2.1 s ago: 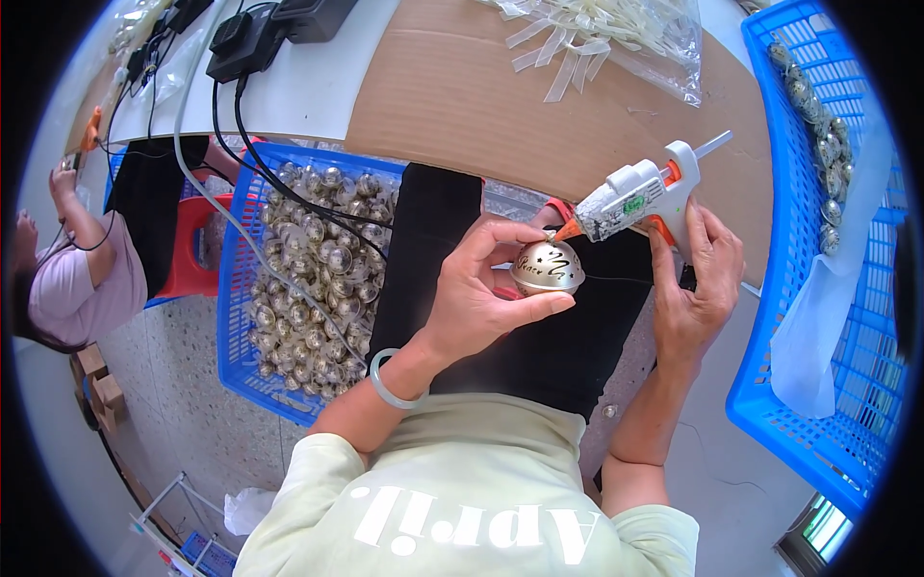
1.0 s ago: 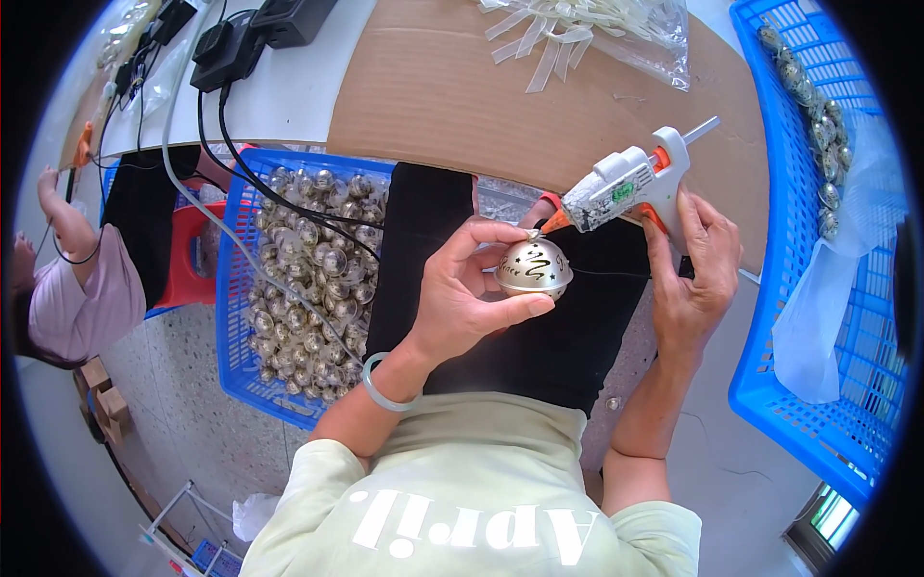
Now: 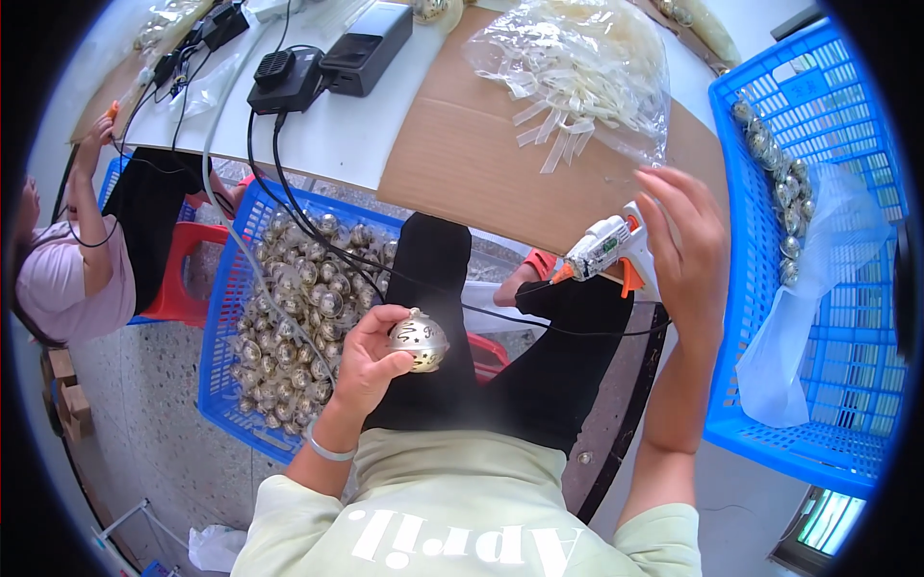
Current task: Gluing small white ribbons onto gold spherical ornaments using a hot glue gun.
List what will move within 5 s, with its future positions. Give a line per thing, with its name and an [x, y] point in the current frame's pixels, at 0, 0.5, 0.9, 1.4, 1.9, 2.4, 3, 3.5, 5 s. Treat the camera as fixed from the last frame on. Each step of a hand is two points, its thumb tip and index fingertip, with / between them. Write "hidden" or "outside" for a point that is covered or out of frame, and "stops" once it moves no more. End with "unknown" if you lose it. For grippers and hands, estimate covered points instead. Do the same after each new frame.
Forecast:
gold spherical ornament: [417, 343] [393, 361] [425, 372] [456, 389] [451, 386] [450, 381] [450, 377] [450, 379] hidden
small white ribbon bow: [567, 141] [545, 135] [553, 285] [464, 381] [459, 369] [462, 361] [462, 358] [459, 359] hidden
left hand: [404, 355]/[404, 312] [384, 373]/[384, 328] [417, 408]/[418, 341] [454, 426]/[458, 367] [451, 421]/[450, 363] [452, 417]/[452, 357] [452, 414]/[451, 353] [448, 417]/[448, 355] outside/[533, 572]
right hand: [640, 196]/[644, 172] [559, 132]/[567, 127] [565, 298]/[572, 290] [487, 385]/[489, 378] [483, 374]/[479, 367] [494, 387]/[468, 373] [494, 383]/[466, 369] [484, 388]/[463, 369] [434, 483]/[416, 472]

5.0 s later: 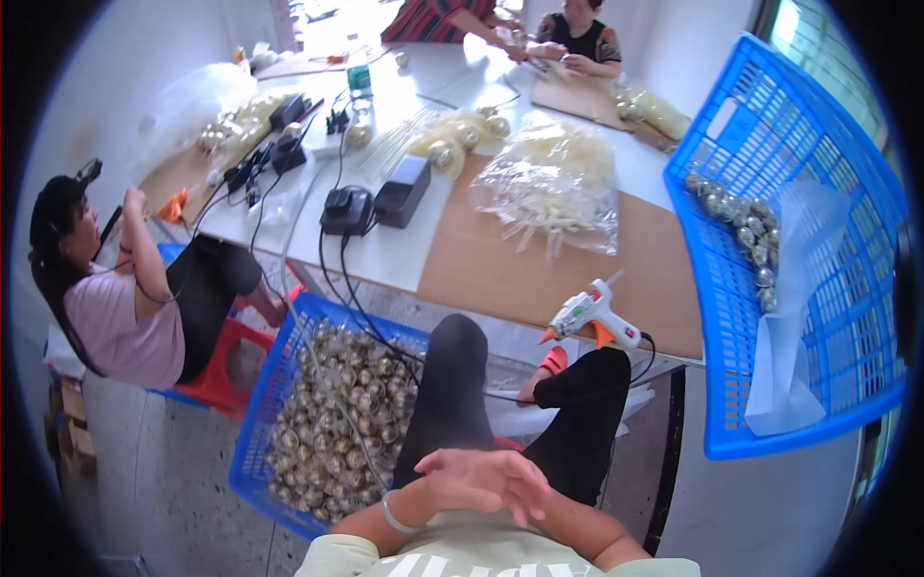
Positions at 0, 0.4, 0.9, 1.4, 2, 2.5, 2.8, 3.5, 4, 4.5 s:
gold spherical ornament: hidden hidden hidden hidden [749, 266] [731, 218] [561, 315] [491, 359] [487, 364] [485, 367]
left hand: [487, 503]/[532, 481] [516, 510]/[569, 491] [533, 302]/[536, 295] [491, 199]/[491, 202] [475, 211]/[472, 212] [441, 225]/[441, 224] [498, 338]/[492, 273] [495, 382]/[485, 337] [494, 385]/[486, 342] [485, 376]/[491, 350]
right hand: [460, 477]/[446, 470] [493, 461]/[466, 458] [711, 214]/[705, 205] [760, 269]/[772, 260] [745, 276]/[767, 259] [726, 221]/[735, 205] [547, 340]/[559, 294] [497, 380]/[495, 343] [494, 367]/[494, 350] [511, 364]/[508, 355]

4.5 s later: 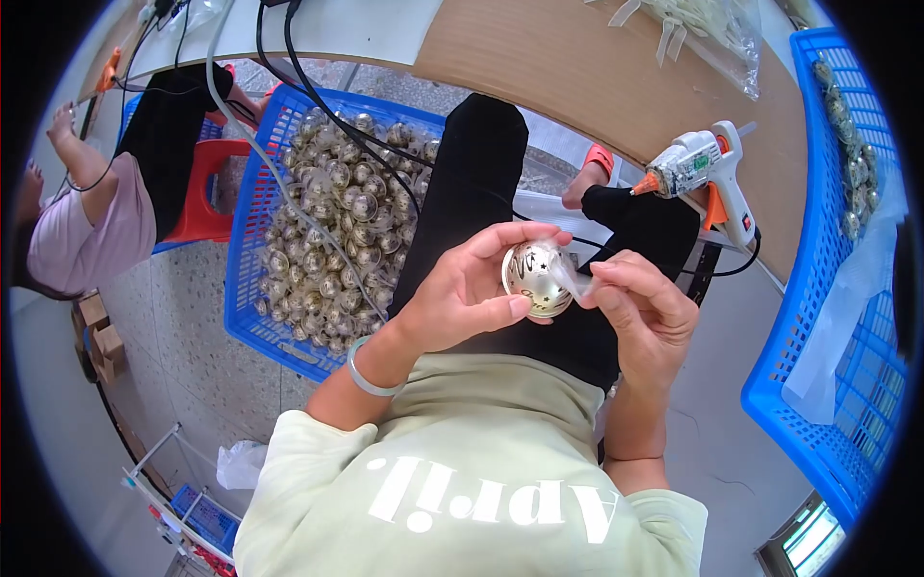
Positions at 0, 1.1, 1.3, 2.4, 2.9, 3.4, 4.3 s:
gold spherical ornament: [537, 278] [536, 309] [537, 312] [537, 333] [542, 336] [556, 295] [627, 204]
left hand: [533, 306]/[550, 226] [543, 351]/[557, 285] [540, 361]/[555, 282] [530, 391]/[548, 307] [546, 384]/[564, 312] [566, 340]/[574, 276] [638, 248]/[630, 171]
right hand: [595, 292]/[592, 270] [636, 301]/[638, 261] [628, 297]/[636, 257] [614, 283]/[619, 259] [600, 256]/[595, 248] [637, 244]/[646, 231] [718, 187]/[746, 161]

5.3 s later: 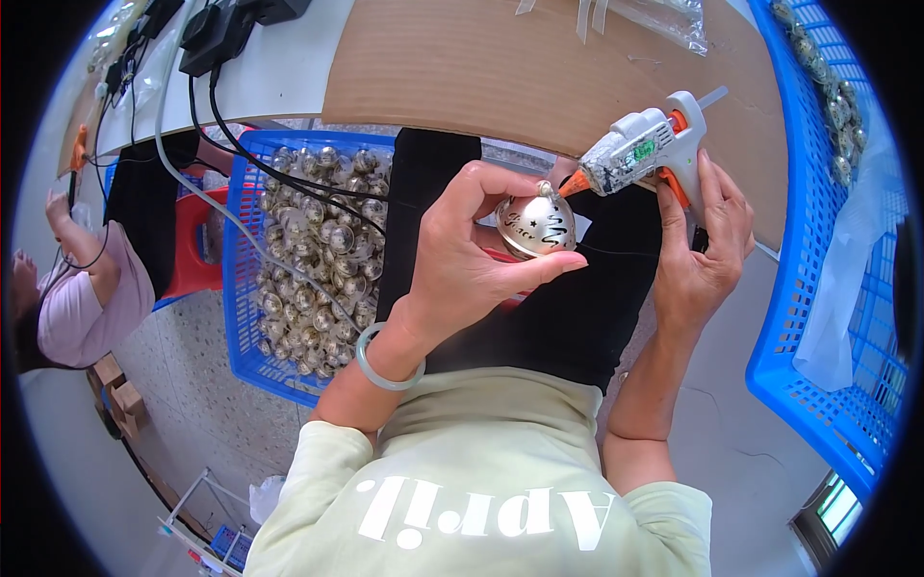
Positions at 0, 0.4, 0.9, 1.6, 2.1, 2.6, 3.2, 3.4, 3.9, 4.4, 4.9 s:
gold spherical ornament: [537, 224] [536, 227] [539, 228] [537, 245] [397, 305] [354, 331] [358, 331] [390, 350] [487, 363] stops
small white ribbon bow: hidden hidden hidden hidden hidden outside outside [679, 164] [567, 371] [533, 364] [511, 342]
left hand: [576, 264]/[536, 190] [572, 263]/[536, 190] [576, 264]/[539, 189] [572, 290]/[531, 208] [390, 340]/[388, 256] [366, 363]/[339, 287] [375, 369]/[343, 287] [412, 405]/[379, 312] [505, 411]/[493, 337] [500, 400]/[487, 330] [495, 404]/[491, 335]
right hand: [663, 189]/[693, 153] [662, 191]/[692, 156] [665, 187]/[693, 152] [669, 200]/[706, 157] [671, 189]/[715, 143] outside outside [720, 185]/[648, 107] [560, 379]/[574, 347] [531, 366]/[535, 353] [513, 349]/[532, 300]

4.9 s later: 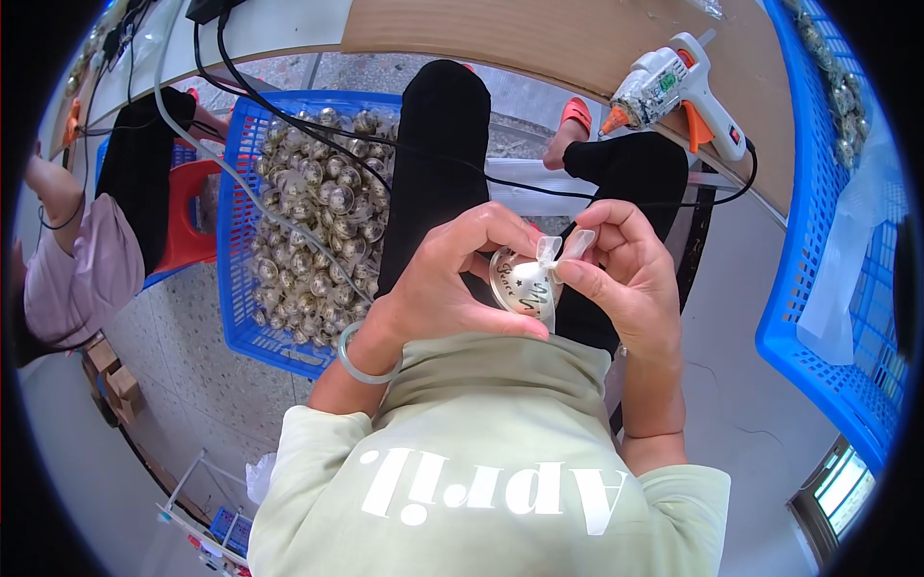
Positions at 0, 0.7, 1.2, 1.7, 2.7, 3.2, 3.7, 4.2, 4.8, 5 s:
gold spherical ornament: [525, 280] [521, 269] [518, 266] [514, 265] [218, 289] [258, 312] hidden hidden hidden hidden
small white ribbon bow: [553, 264] [544, 247] [538, 239] [534, 241] hidden hidden hidden hidden hidden hidden
left hand: [533, 337]/[533, 254] [535, 327]/[528, 241] [537, 325]/[529, 237] [540, 320]/[525, 235] [239, 279]/[207, 277] [287, 308]/[240, 305] [289, 317]/[251, 307] [190, 314]/[161, 306] outside/[136, 364] [301, 554]/[341, 315]
right hand: [557, 268]/[575, 217] [598, 286]/[567, 269] [581, 285]/[546, 258] [578, 284]/[544, 256] unknown

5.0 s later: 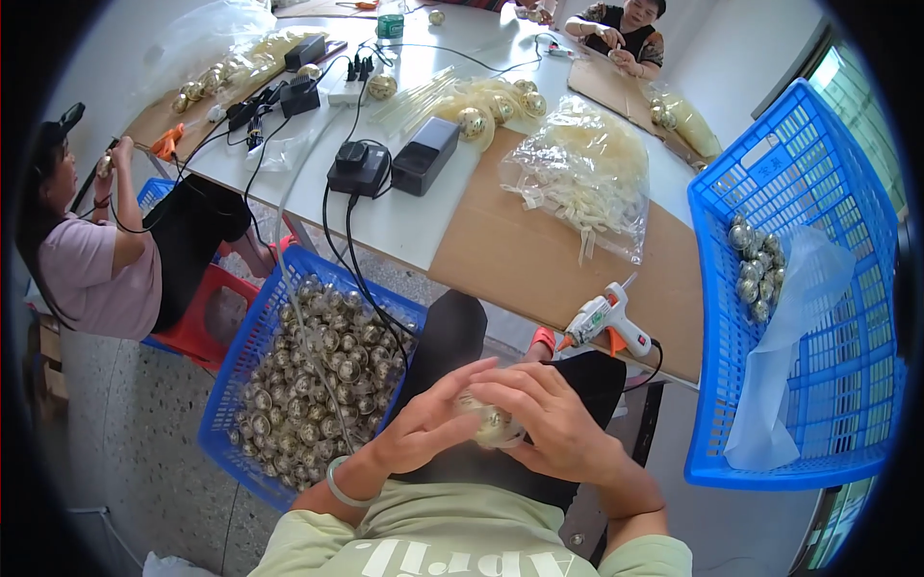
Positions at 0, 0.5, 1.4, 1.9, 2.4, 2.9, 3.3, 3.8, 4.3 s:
gold spherical ornament: [491, 415] [487, 373] [509, 382] [525, 402] [512, 368] [517, 382] [523, 390] [530, 399] [534, 413]
left hand: [472, 415]/[488, 358] [496, 393]/[480, 345] [510, 398]/[505, 359] [527, 427]/[525, 373] [518, 393]/[506, 346] [520, 399]/[524, 358] [522, 407]/[523, 375] [530, 413]/[535, 385] [531, 441]/[540, 398]
right hand: [494, 438]/[480, 386] [529, 400]/[536, 369] [528, 391]/[529, 379] [557, 422]/[562, 405] [552, 398]/[558, 386] [554, 396]/[561, 384] [564, 391]/[570, 377] [568, 377]/[573, 361] [576, 372]/[579, 358]

